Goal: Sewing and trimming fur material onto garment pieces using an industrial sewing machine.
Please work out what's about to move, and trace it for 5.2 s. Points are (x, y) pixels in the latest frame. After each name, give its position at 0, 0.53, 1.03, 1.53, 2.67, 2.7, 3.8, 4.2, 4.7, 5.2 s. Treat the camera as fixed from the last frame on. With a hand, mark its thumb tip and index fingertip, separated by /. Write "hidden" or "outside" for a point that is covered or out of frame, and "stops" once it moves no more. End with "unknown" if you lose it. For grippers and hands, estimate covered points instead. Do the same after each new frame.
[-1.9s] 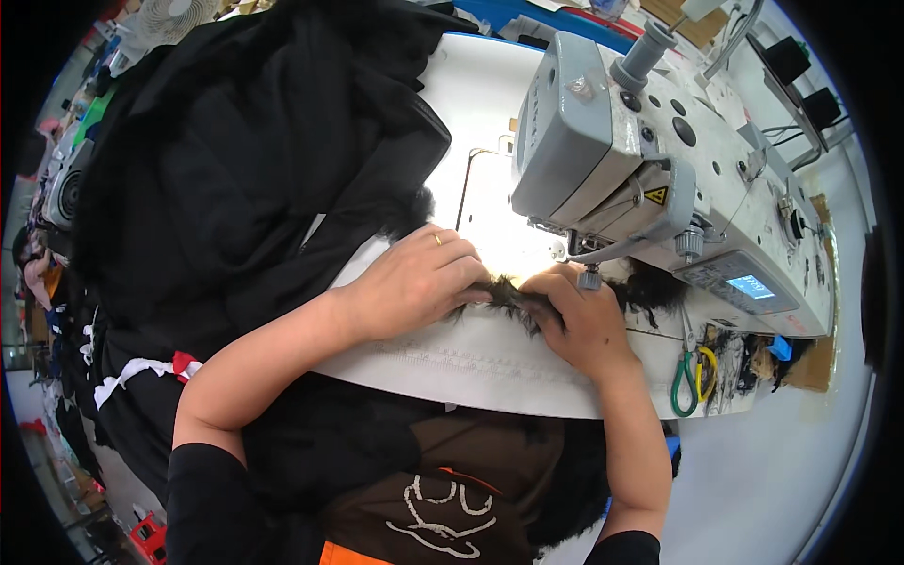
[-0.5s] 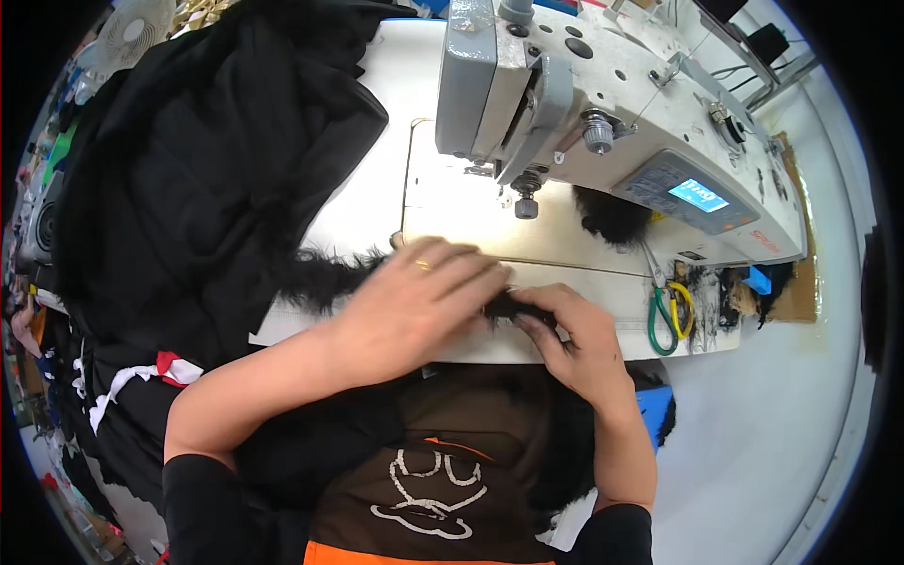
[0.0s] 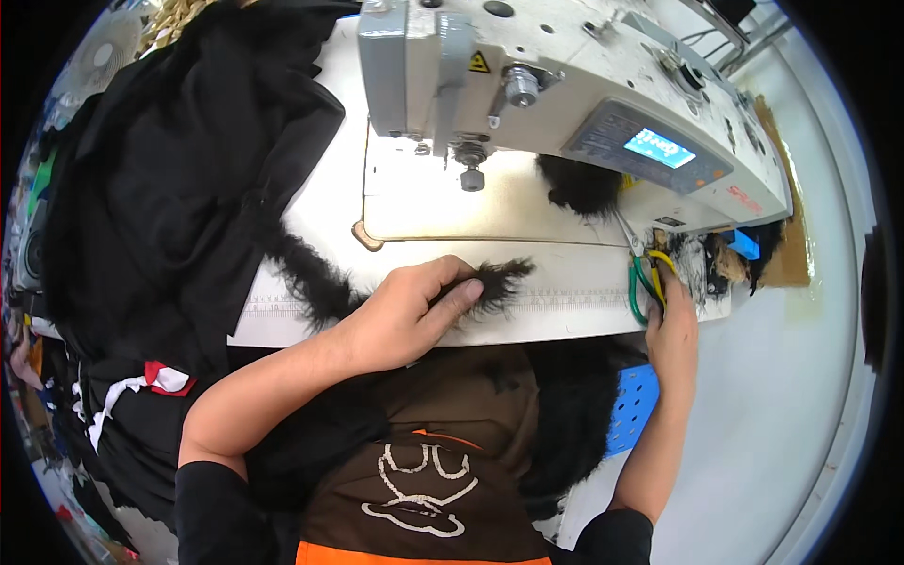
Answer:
green and yellow scissors: (646, 268) (580, 397) (560, 404) (539, 406) (520, 396) (519, 396) (522, 395) (520, 394) (549, 397) (555, 395)
black fur strip: (353, 304) (371, 308) (386, 319) (367, 319) (363, 327) (363, 327) (363, 327) (353, 332) (408, 343) (376, 321)
left hand: (474, 292)/(467, 290) (484, 313)/(482, 298) (505, 342)/(513, 327) (481, 331)/(497, 309) (470, 341)/(496, 314) (469, 341)/(495, 313) (475, 340)/(494, 307) (477, 335)/(499, 304) (324, 366)/(333, 338) (282, 334)/(277, 321)
right hand: (657, 300)/(664, 262) (557, 424)/(573, 377) (525, 424)/(536, 395) (515, 417)/(509, 398) (496, 417)/(510, 393) (495, 418)/(509, 393) (498, 414)/(505, 393) (495, 414)/(500, 393) (529, 404)/(532, 387) (535, 396)/(538, 381)

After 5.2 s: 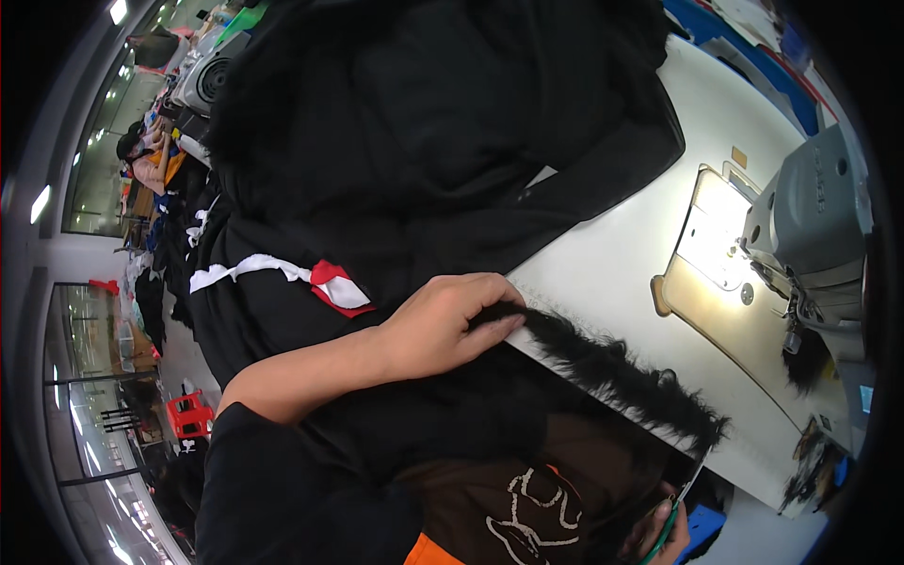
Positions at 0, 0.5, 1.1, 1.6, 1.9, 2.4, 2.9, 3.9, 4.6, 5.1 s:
green and yellow scissors: (675, 511) (678, 510) (678, 516) (606, 447) (610, 430) (655, 434) (728, 498) (784, 439) stops
black fur strip: (607, 367) (612, 365) (671, 370) (699, 388) (703, 384) (711, 388) (706, 388) (707, 360) (647, 376) (661, 370)
left hand: (515, 325)/(517, 309) (512, 316)/(513, 292) (579, 332)/(576, 324) (621, 347)/(612, 349) (619, 326)/(609, 334) (588, 362)/(576, 334) (613, 329)/(643, 316) (596, 357)/(627, 339) (661, 287)/(661, 282) (690, 285)/(700, 277)
right hand: (661, 501)/(663, 486) (665, 500)/(663, 487) (650, 507)/(665, 481) (581, 463)/(580, 434) (584, 439)/(588, 420) (636, 442)/(622, 428) (701, 502)/(718, 475) (775, 449)/(797, 434) (724, 404)/(733, 388) (727, 341)/(729, 322)

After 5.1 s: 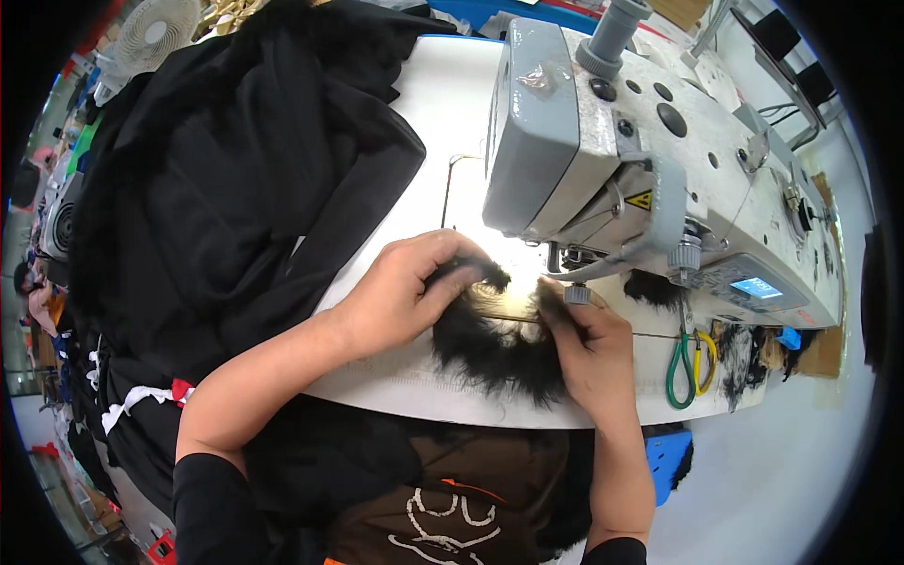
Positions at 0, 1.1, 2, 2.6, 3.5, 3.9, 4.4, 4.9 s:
black fur strip: (494, 360) (527, 327) (527, 324) (494, 343) (500, 342) (508, 329) (520, 319) (521, 317)
left hand: (472, 276)/(481, 263) (503, 279)/(494, 271) (493, 274)/(490, 261) (481, 279)/(473, 269) (484, 276)/(479, 264) (484, 258)/(476, 246) (486, 251)/(473, 235) (485, 250)/(479, 233)
right hand: (550, 305)/(546, 286) (547, 277)/(540, 262) (553, 287)/(534, 262) (526, 285)/(531, 278) (528, 288)/(518, 268) (547, 273)/(550, 264) (548, 273)/(553, 258) (542, 272)/(557, 254)

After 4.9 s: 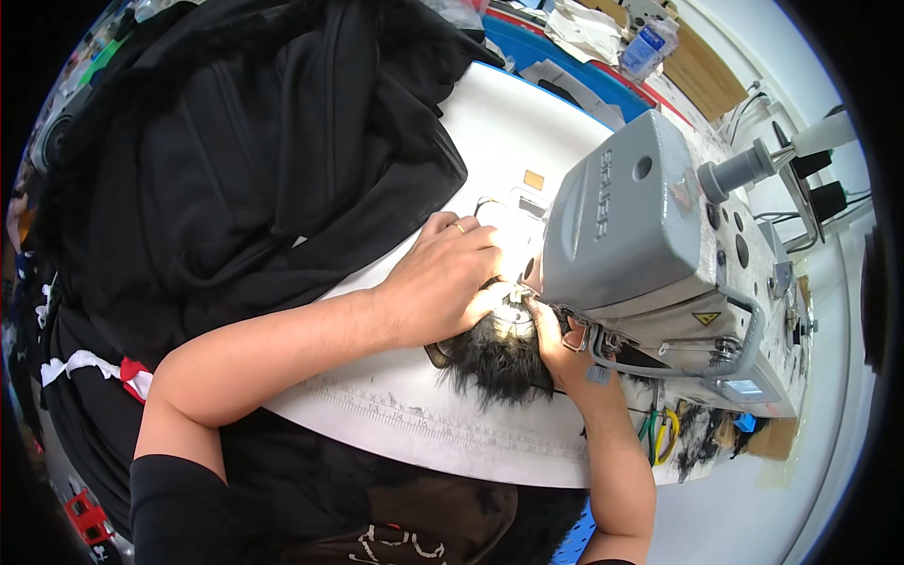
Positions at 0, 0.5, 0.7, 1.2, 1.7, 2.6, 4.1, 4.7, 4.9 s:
black fur strip: (497, 367) (493, 362) (497, 362) (488, 399) (562, 421) hidden (640, 412) stops
black fur strip: hidden hidden hidden hidden hidden (514, 356) (460, 384) (462, 399) (480, 376)
left hand: (485, 298)/(483, 280) (484, 289)/(477, 275) (488, 293)/(483, 277) (479, 341)/(482, 323) (483, 339)/(474, 317) (468, 362)/(511, 350) (473, 353)/(486, 336) (469, 340)/(476, 321) (469, 316)/(468, 304)
right hand: (529, 329)/(545, 314) (530, 325)/(529, 305) (545, 323)/(546, 305) (519, 350)/(517, 335) (609, 389)/(608, 371) (493, 404)/(511, 385) (508, 366)/(519, 346) (523, 351)/(518, 331) (547, 347)/(540, 326)

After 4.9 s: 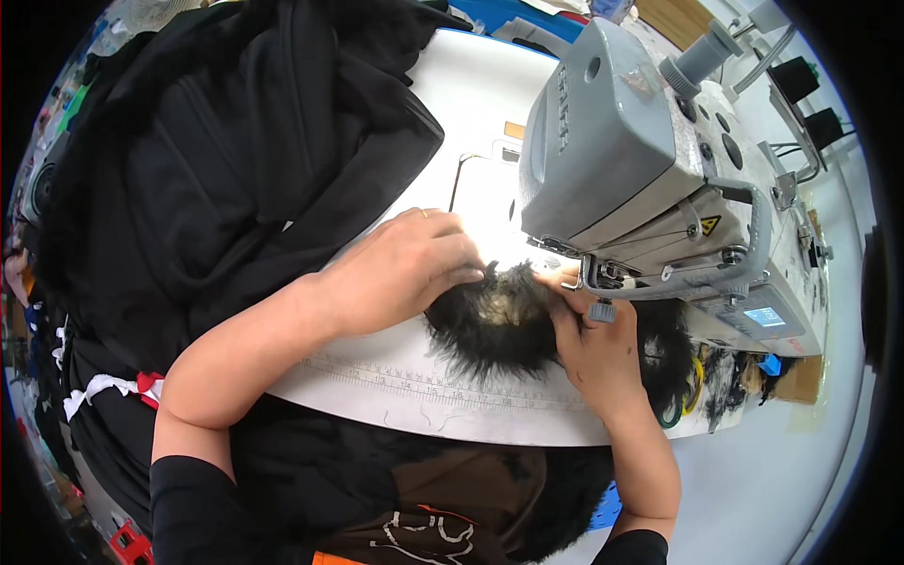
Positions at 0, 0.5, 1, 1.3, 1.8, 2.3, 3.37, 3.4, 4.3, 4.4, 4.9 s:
black fur strip: (492, 339) (492, 346) (495, 348) (494, 349) (487, 357) (485, 365) (493, 364) (493, 364) (497, 335) stops
left hand: (471, 277)/(468, 265) (484, 280)/(479, 273) (484, 283)/(479, 274) (489, 282)/(481, 274) (485, 293)/(481, 277) (476, 282)/(464, 264) (482, 300)/(473, 286) (482, 300)/(473, 286) (486, 264)/(483, 251) (487, 259)/(482, 246) (487, 254)/(485, 244)
right hand: (559, 302)/(549, 280) (535, 298)/(524, 278) (534, 300)/(525, 278) (529, 298)/(529, 277) (532, 299)/(525, 281) (517, 307)/(512, 291) (514, 303)/(515, 290) (510, 303)/(513, 290) (533, 297)/(523, 266) (532, 287)/(520, 264) (556, 283)/(526, 249)

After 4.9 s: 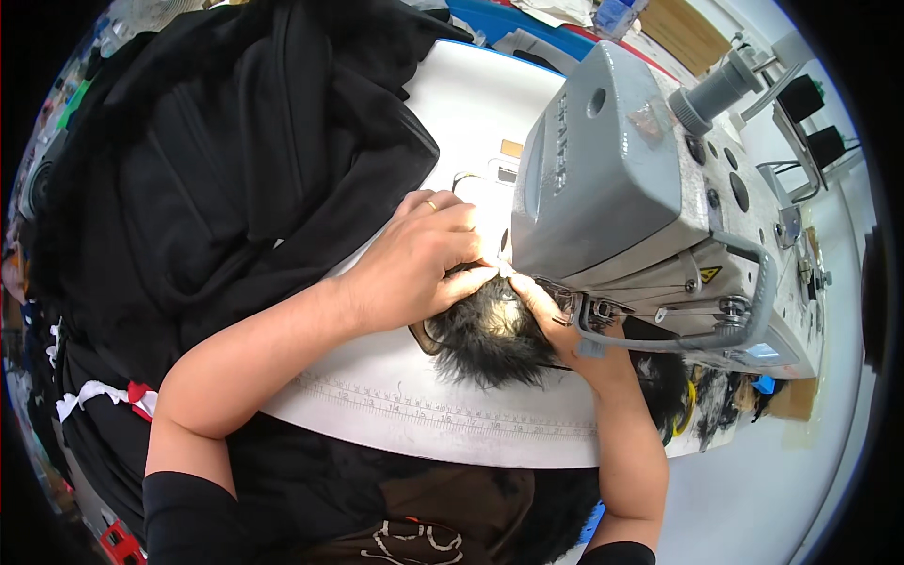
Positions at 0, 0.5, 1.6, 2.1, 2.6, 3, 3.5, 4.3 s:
black fur strip: (490, 352) (490, 352) (491, 337) (495, 343) (494, 361) (483, 381) (571, 415) (689, 411)
left hand: (477, 275)/(476, 265) (475, 278)/(474, 266) (476, 265)/(465, 253) (478, 275)/(470, 262) (473, 303)/(470, 271) (474, 335)/(470, 313) (463, 326)/(446, 306) (476, 324)/(473, 296)
right hand: (548, 303)/(518, 268) (553, 312)/(517, 276) (568, 305)/(552, 274) (566, 312)/(564, 285) (525, 324)/(528, 315) (516, 337)/(515, 321) (617, 398)/(619, 378) (613, 338)/(609, 308)

